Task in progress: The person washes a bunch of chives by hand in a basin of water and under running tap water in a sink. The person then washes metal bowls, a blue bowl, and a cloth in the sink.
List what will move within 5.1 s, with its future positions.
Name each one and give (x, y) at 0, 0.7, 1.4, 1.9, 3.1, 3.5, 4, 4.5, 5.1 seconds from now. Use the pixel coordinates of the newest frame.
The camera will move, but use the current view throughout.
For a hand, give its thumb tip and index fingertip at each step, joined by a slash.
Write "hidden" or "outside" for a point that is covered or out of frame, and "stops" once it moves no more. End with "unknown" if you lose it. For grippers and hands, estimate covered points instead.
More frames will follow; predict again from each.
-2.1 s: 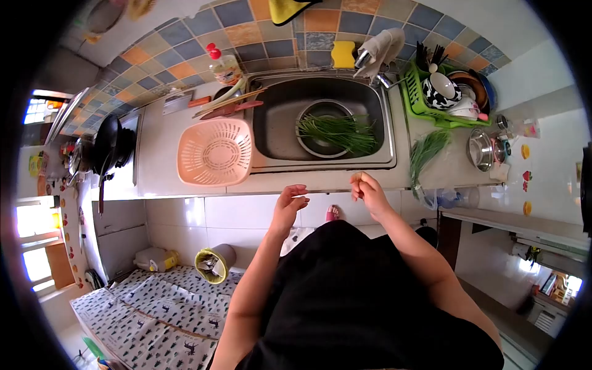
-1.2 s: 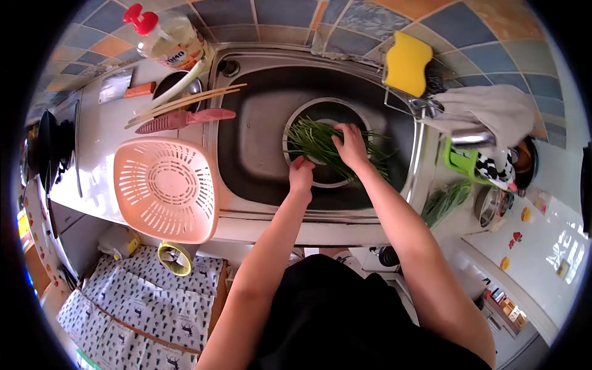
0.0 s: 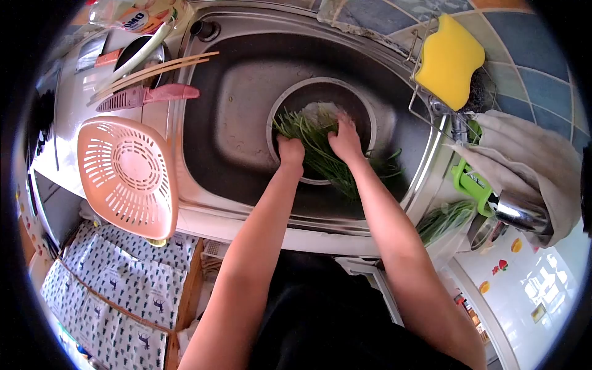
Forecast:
bunch of green chives: (324, 153) (329, 151) (321, 151) (319, 149) (323, 139) (331, 158) (332, 166) (327, 169) (321, 161)
left hand: (295, 132)/(287, 133) (313, 130)/(317, 123) (316, 135)/(320, 128) (302, 141)/(282, 136) (285, 119)/(290, 116) (283, 105)/(296, 99) (294, 126)/(305, 112) (328, 164)/(318, 136) (293, 133)/(307, 137)
right hand: (331, 129)/(339, 112) (321, 118)/(320, 102) (321, 131)/(335, 102) (315, 128)/(330, 98) (329, 101)/(335, 98) (293, 137)/(299, 117) (304, 157)/(305, 125) (317, 110)/(321, 96) (315, 133)/(315, 132)

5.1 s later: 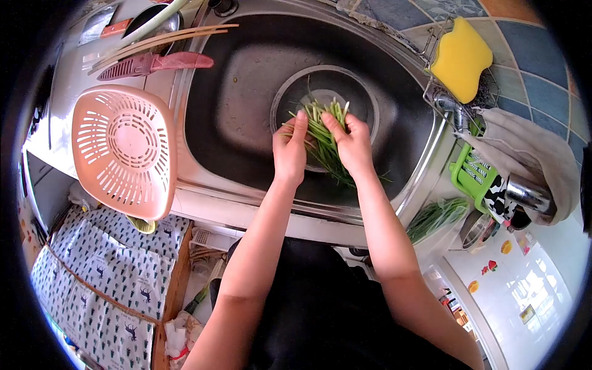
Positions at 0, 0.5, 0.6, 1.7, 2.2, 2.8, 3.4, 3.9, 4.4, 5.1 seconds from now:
bunch of green chives: (327, 146) (325, 134) (321, 135) (324, 134) (339, 141) (334, 133) (332, 137) (327, 127) (329, 128) (323, 129)
left hand: (303, 114)/(315, 120) (299, 132)/(281, 125) (302, 133)/(284, 127) (315, 118)/(310, 115) (319, 127)/(323, 115) (304, 138)/(292, 125) (313, 144)/(302, 132) (314, 118)/(302, 117) (293, 109)/(295, 107) (306, 107)/(306, 106)
right hand: (325, 115)/(324, 116) (330, 109)/(350, 82) (312, 116)/(335, 82) (317, 131)/(319, 122) (355, 137)/(342, 132) (323, 123)/(327, 118) (326, 112)/(333, 113) (331, 130)/(333, 129) (304, 105)/(310, 96) (322, 100)/(325, 98)

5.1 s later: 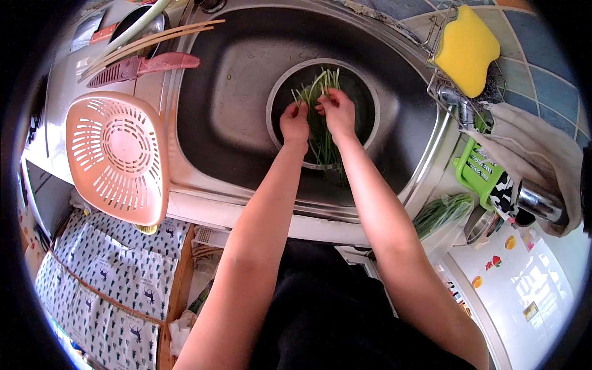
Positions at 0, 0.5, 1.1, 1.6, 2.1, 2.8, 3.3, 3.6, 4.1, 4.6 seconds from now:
bunch of green chives: (322, 125) (323, 132) (331, 130) (327, 134) (325, 130) (324, 118) (325, 118) (326, 131) (343, 129) (337, 133)
left hand: (304, 103)/(304, 101) (313, 103)/(312, 101) (297, 106)/(302, 108) (297, 104)/(307, 116) (304, 101)/(311, 99) (314, 104)/(323, 103) (305, 97)/(318, 99) (275, 83)/(285, 81) (341, 133)/(336, 129) (315, 107)/(319, 110)
right hand: (319, 95)/(323, 92) (324, 82)/(317, 82) (342, 93)/(336, 90) (321, 96)/(328, 99) (319, 101)/(321, 91) (319, 123)/(336, 98) (317, 128)/(315, 125) (327, 152)/(329, 158) (345, 144)/(342, 144) (341, 146)/(334, 142)

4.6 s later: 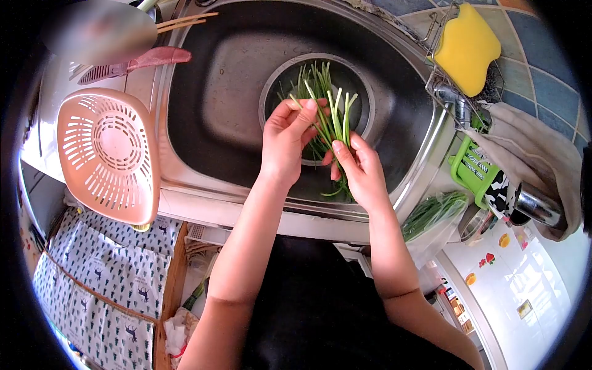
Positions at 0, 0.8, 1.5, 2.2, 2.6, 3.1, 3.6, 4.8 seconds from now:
bunch of green chives: (331, 129) (317, 123) (319, 112) (331, 115) (334, 113) (315, 118) (260, 136) (290, 126)
left hand: (310, 103)/(313, 106) (309, 104)/(322, 110) (279, 114)/(289, 112) (290, 123)/(285, 113) (291, 124)/(286, 114) (313, 111)/(329, 115) (243, 105)/(252, 105) (284, 103)/(292, 96)
right hand: (336, 143)/(328, 139) (316, 143)/(316, 132) (309, 123)/(318, 122) (316, 106)/(329, 105) (321, 107)/(328, 109) (312, 126)/(304, 123) (323, 128)/(324, 120) (304, 125)/(297, 127)

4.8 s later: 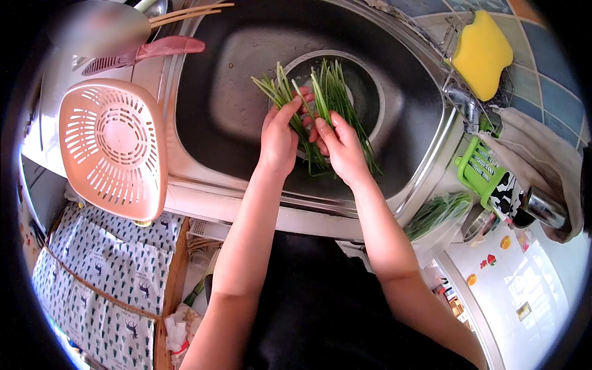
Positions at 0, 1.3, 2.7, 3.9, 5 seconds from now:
bunch of green chives: (303, 122) (309, 121) (313, 125) (297, 139) (299, 140)
left hand: (298, 99)/(306, 92) (303, 95)/(311, 95) (308, 104)/(315, 99) (285, 109)/(292, 109) (300, 113)/(298, 109)
right hand: (317, 122)/(309, 124) (318, 133)/(319, 124) (323, 116)/(318, 113) (329, 122)/(328, 116) (321, 121)/(314, 128)

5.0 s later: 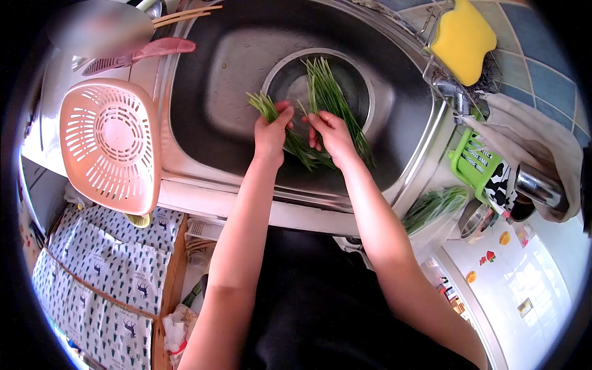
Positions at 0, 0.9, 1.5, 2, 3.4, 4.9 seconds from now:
bunch of green chives: (290, 136) (298, 133) (291, 125) (289, 134) (303, 134) (306, 117)
left hand: (290, 109)/(288, 105) (302, 97)/(316, 101) (277, 91)/(290, 88) (287, 94)/(294, 90) (293, 97)/(291, 97) (298, 82)/(309, 93)
right hand: (311, 116)/(304, 123) (317, 127)/(306, 134) (314, 153)/(305, 151) (331, 138)/(320, 113) (306, 99)/(326, 84) (317, 122)/(312, 126)

